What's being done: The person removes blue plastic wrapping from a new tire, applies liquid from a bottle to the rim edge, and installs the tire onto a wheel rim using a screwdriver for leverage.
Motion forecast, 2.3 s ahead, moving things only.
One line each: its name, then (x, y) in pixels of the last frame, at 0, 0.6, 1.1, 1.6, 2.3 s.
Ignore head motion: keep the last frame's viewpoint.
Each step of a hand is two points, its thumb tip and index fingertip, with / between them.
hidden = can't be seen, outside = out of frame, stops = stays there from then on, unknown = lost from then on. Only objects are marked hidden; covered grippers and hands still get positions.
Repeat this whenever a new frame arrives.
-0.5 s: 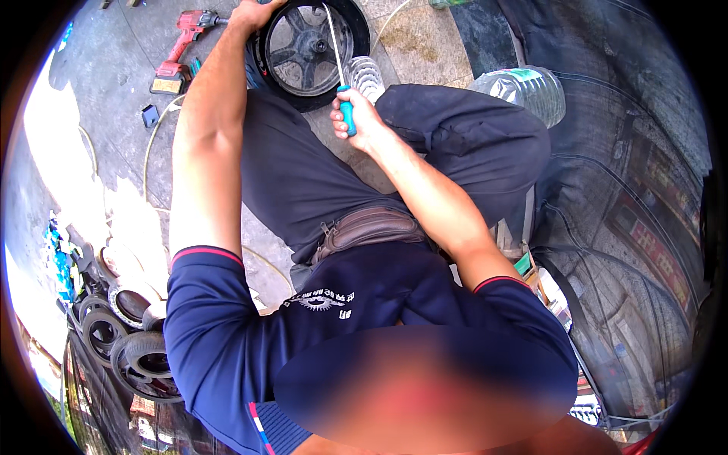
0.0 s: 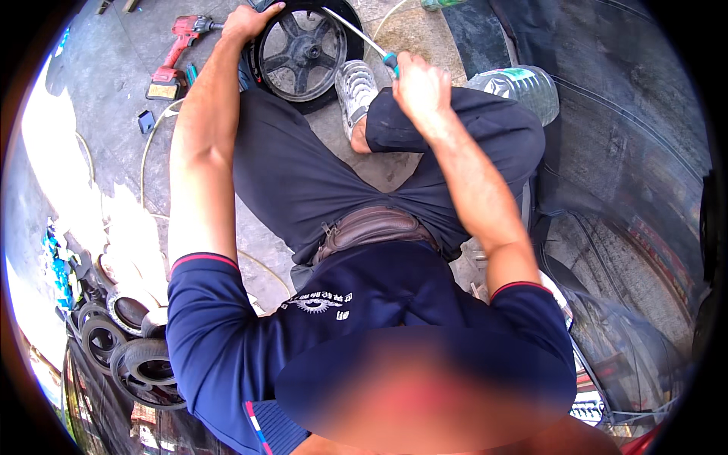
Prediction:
black spoked wheel with tire: (305, 50) (292, 59) (305, 55) (282, 68) (263, 44)
left hand: (282, 8)/(250, 25) (259, 23)/(227, 32) (317, 4)/(289, 2) (285, 19)/(248, 26) (230, 46)/(210, 17)
right hand: (400, 79)/(406, 66) outside outside unknown

